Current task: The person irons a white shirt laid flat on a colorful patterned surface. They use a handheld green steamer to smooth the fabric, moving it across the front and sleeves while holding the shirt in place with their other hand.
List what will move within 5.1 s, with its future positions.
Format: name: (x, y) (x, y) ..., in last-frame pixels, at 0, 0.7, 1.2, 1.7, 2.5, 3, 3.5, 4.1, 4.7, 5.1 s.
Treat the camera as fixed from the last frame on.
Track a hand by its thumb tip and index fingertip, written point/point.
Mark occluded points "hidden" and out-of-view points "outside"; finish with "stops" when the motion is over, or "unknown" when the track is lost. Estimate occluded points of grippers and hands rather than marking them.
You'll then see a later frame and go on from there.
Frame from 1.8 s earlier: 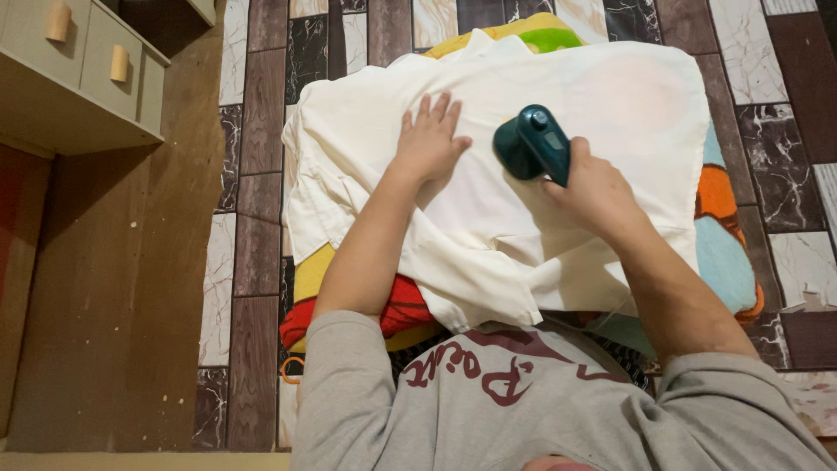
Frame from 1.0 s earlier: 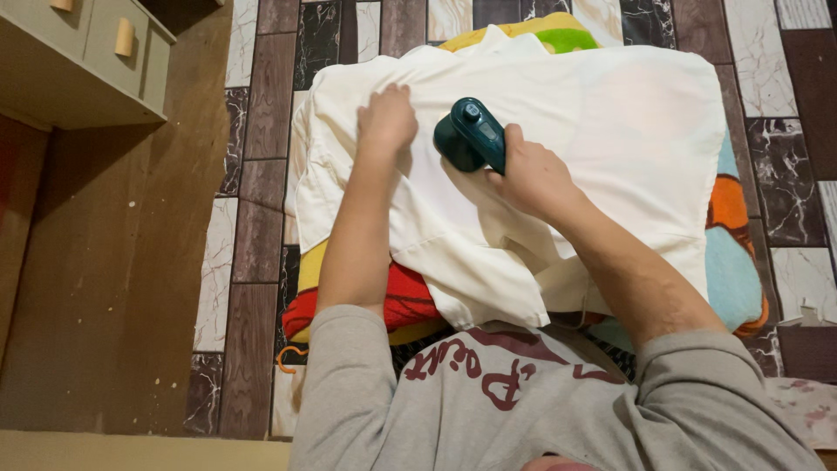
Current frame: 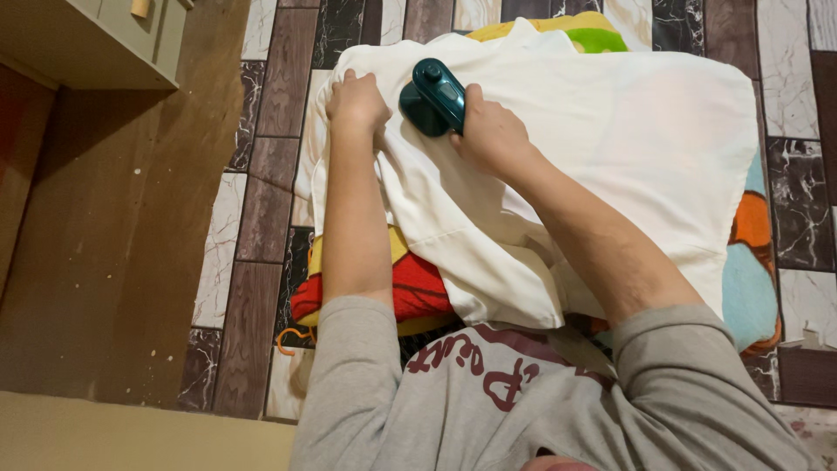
green handheld steamer: (433, 99) (422, 109) (457, 167) (484, 197) (414, 142) (403, 115) (440, 87) (499, 128) (518, 157) (510, 141)
left hand: (385, 113)/(375, 87) (379, 118)/(373, 77) (367, 105)/(372, 76) (362, 104)/(372, 76) (338, 103)/(341, 96) (337, 105)/(338, 99) (343, 105)/(343, 102) (437, 111)/(427, 73) (442, 119)/(427, 73) unknown
right hand: (454, 137)/(474, 105) (447, 144)/(464, 113) (486, 201)/(500, 170) (515, 232)/(531, 202) (441, 177)/(455, 145) (427, 147)/(442, 119) (460, 124)/(480, 93) (520, 166)/(543, 141) (538, 196)/(565, 173) (528, 178)/(554, 155)

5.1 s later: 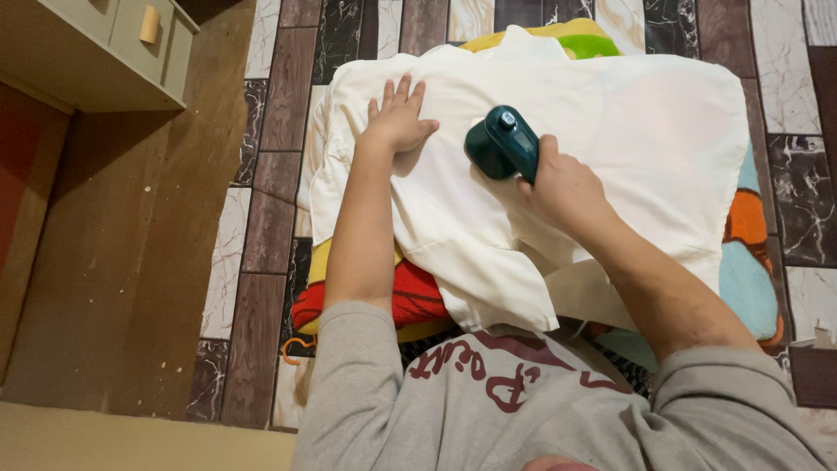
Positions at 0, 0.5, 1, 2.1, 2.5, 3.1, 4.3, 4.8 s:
green handheld steamer: (502, 144) (484, 105) (476, 89) (471, 196) (443, 184) (425, 168) (530, 142) (588, 126)
right hand: (521, 180)/(546, 157) (500, 144)/(524, 116) (491, 128)/(516, 97) (499, 233)/(515, 202) (470, 220)/(485, 189) (451, 202)/(466, 173) (546, 181)/(574, 157) (594, 168)/(631, 144)

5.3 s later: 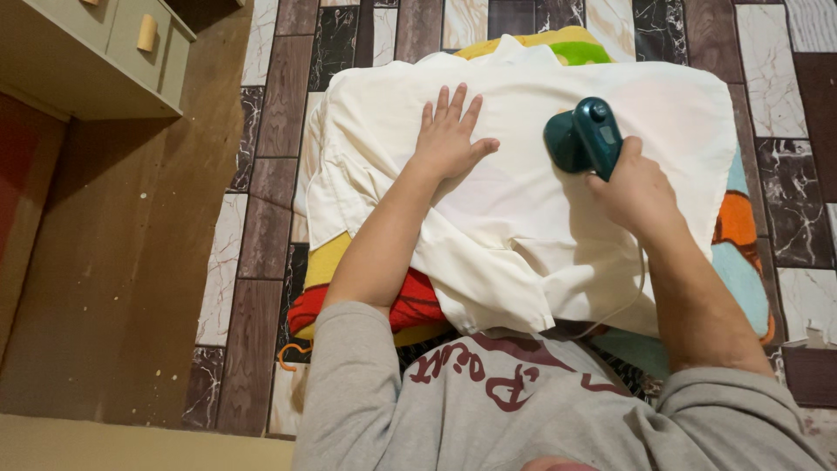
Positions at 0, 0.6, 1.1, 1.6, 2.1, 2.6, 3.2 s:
green handheld steamer: (583, 137) (516, 118) (504, 87) (510, 104) (529, 143) (540, 176) (557, 136)
left hand: (497, 143)/(477, 97) (492, 143)/(475, 96) (490, 144)/(466, 92) (491, 142)/(467, 93) (489, 137)/(468, 95) (494, 142)/(473, 98) (510, 161)/(493, 110)
right hand: (590, 180)/(628, 157) (527, 159)/(557, 134) (512, 128)/(543, 101) (519, 144)/(550, 114) (542, 186)/(570, 161) (558, 219)/(588, 194) (568, 180)/(601, 156)

